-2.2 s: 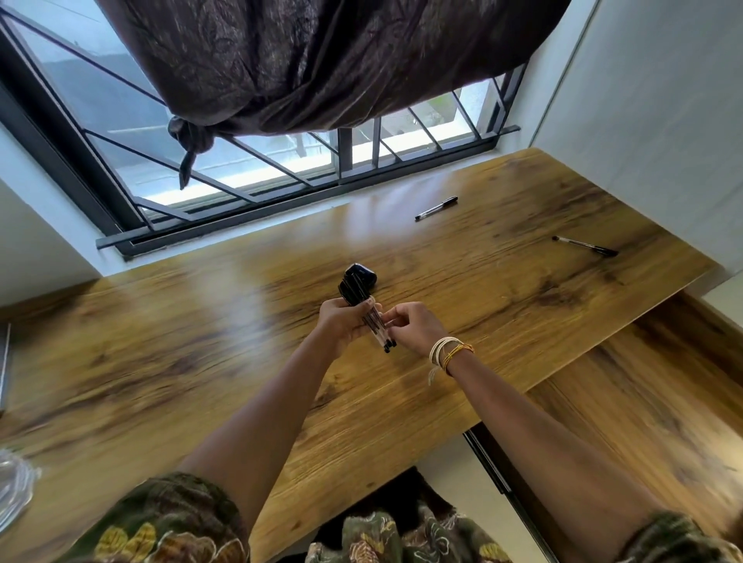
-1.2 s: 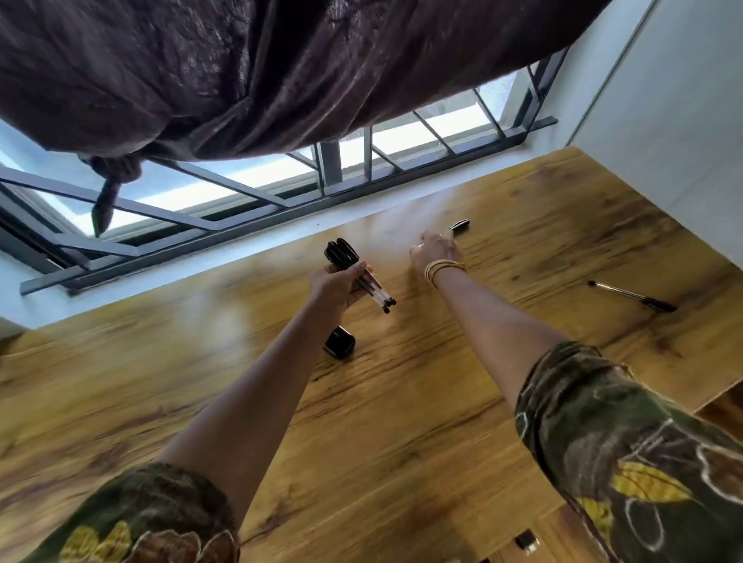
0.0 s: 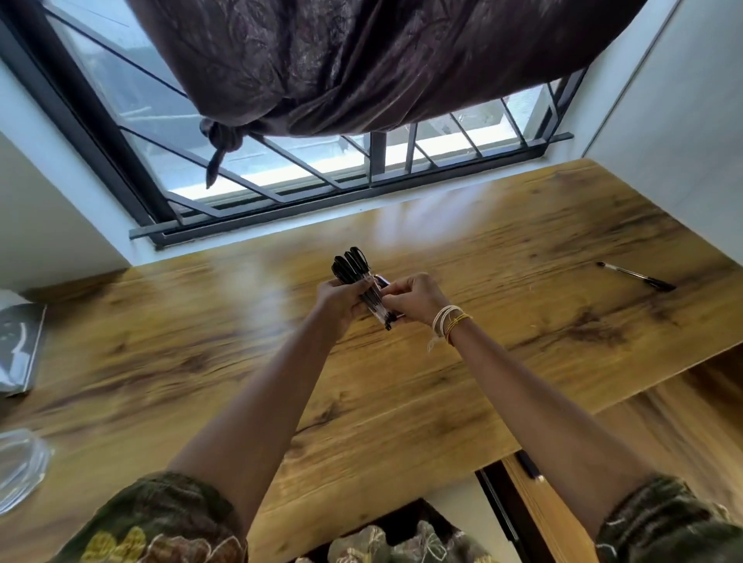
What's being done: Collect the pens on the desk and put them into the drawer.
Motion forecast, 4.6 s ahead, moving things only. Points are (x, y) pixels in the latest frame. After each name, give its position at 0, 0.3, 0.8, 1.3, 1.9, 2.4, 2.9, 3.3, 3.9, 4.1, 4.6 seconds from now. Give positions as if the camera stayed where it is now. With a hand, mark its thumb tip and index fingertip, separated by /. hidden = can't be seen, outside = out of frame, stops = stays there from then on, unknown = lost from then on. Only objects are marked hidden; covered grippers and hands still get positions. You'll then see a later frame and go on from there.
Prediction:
bunch of black-capped pens: (363, 288) (349, 322) (389, 358) (469, 326) (494, 305) (500, 304) (498, 305) (478, 303) (461, 314) (469, 311) (468, 315)
black-capped pen: (636, 275) (636, 275) (636, 275) (636, 275) (636, 275) (638, 279) (576, 276) (487, 295) hidden hidden hidden
left hand: (371, 285)/(370, 285) (359, 321)/(358, 318) (397, 352)/(395, 345) (481, 325)/(478, 320) (505, 302)/(494, 300) (510, 302)/(501, 298) (506, 303)/(498, 298) (487, 300)/(484, 295) (473, 312)/(471, 302) (476, 311)/(479, 301) (473, 319)/(480, 313)
right hand: (385, 302)/(381, 299) (369, 338)/(365, 335) (416, 358)/(409, 362) (541, 328)/(533, 323) (603, 277)/(619, 259) (612, 273)/(624, 277) (575, 294)/(577, 294) (497, 308)/(495, 305) (484, 317)/(484, 311) (483, 296)/(481, 272) (466, 289)/(466, 285)

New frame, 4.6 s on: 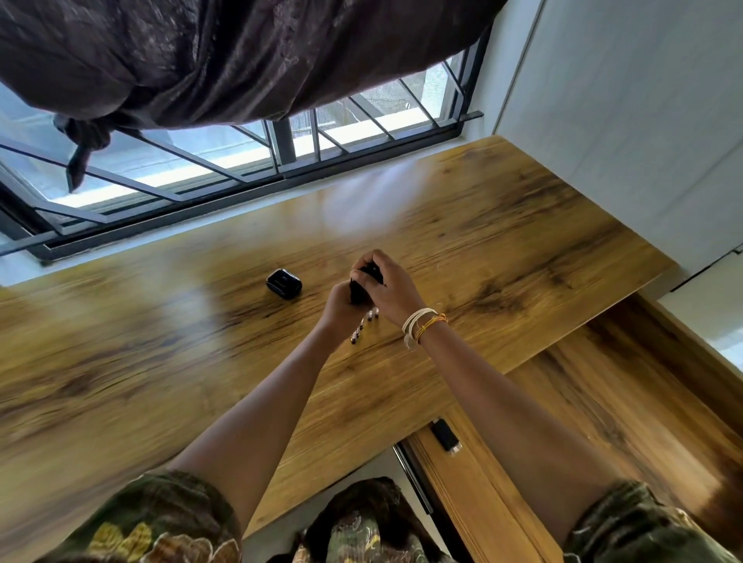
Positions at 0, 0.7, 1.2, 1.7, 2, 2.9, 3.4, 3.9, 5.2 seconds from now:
bunch of black-capped pens: (365, 300) (355, 291) (343, 279) (344, 280) (342, 281) (354, 304) (379, 352) (437, 414) (538, 510)
left hand: (373, 302)/(379, 296) (368, 281)/(373, 280) (355, 267)/(355, 264) (353, 254)/(352, 261) (356, 259)/(358, 272) (376, 296)/(376, 310) (388, 333)/(390, 326) (453, 404)/(445, 372) (562, 503)/(552, 468)
right hand: (355, 274)/(356, 270) (363, 283)/(369, 261) (352, 315)/(352, 315) (389, 281)/(354, 284) (376, 283)/(354, 279) (344, 332)/(337, 332) (377, 377)/(370, 373) (442, 456)/(434, 447) outside/(558, 555)

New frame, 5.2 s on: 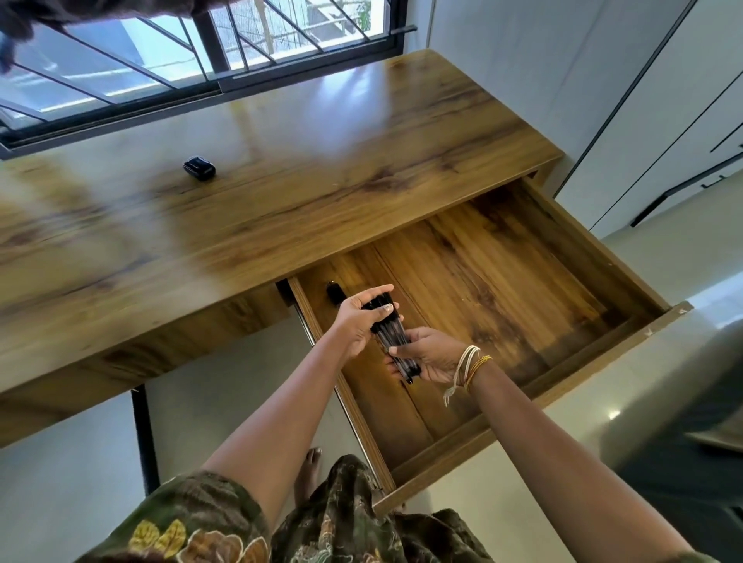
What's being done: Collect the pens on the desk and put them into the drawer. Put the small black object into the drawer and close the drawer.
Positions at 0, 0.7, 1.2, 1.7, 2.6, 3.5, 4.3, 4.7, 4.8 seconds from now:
bunch of black-capped pens: (392, 337) (379, 363) stops
small glossy black case: (200, 168) (200, 168) (200, 168) (200, 168) (200, 168) (200, 168) (241, 200) (344, 259) (363, 276)
left hand: (392, 312)/(393, 292) (364, 325)/(354, 329) unknown
right hand: (390, 354)/(384, 349) (375, 379)/(379, 374) (406, 368)/(408, 365) (407, 370)/(406, 367) (270, 249)/(266, 253) (192, 173)/(203, 140) (236, 217)/(253, 198) (336, 269)/(361, 253) (354, 283)/(378, 269)

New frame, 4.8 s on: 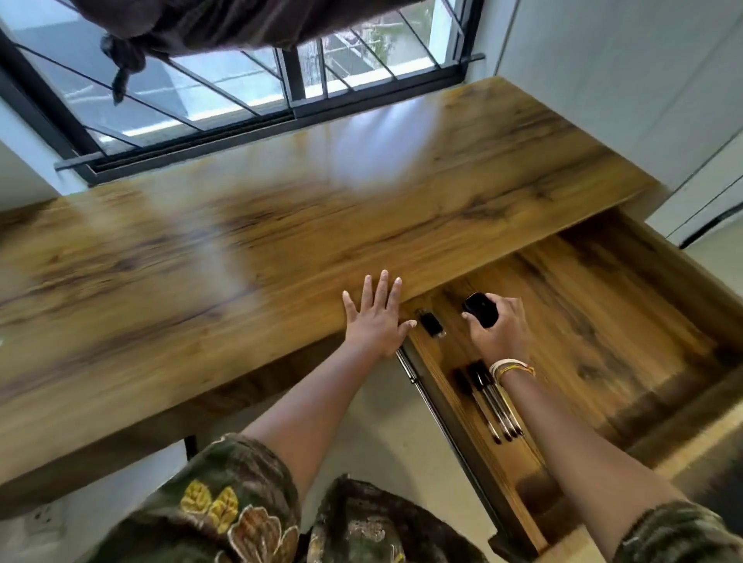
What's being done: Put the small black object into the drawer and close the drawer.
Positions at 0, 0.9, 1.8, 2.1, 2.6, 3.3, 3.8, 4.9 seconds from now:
small glossy black case: (481, 309) (482, 316) (518, 333) (518, 333) (518, 333) (518, 333) hidden hidden
wooden drawer: (575, 348) (575, 348) (575, 348) (567, 334) (566, 335) (536, 305) (508, 283) (498, 267)
left hand: (414, 319)/(395, 278) (440, 360)/(398, 291) (496, 438)/(442, 401) (533, 479)/(475, 464) (678, 497)/(681, 514) (588, 444)/(555, 443) (518, 363)/(498, 367) (466, 250)/(453, 279)
right hand: (465, 316)/(487, 300) (466, 326)/(493, 310) (584, 422)/(574, 396) (657, 464)/(655, 449) (677, 440)/(668, 433) (630, 395)/(625, 385) (565, 322)/(565, 319) (501, 241)/(501, 242)

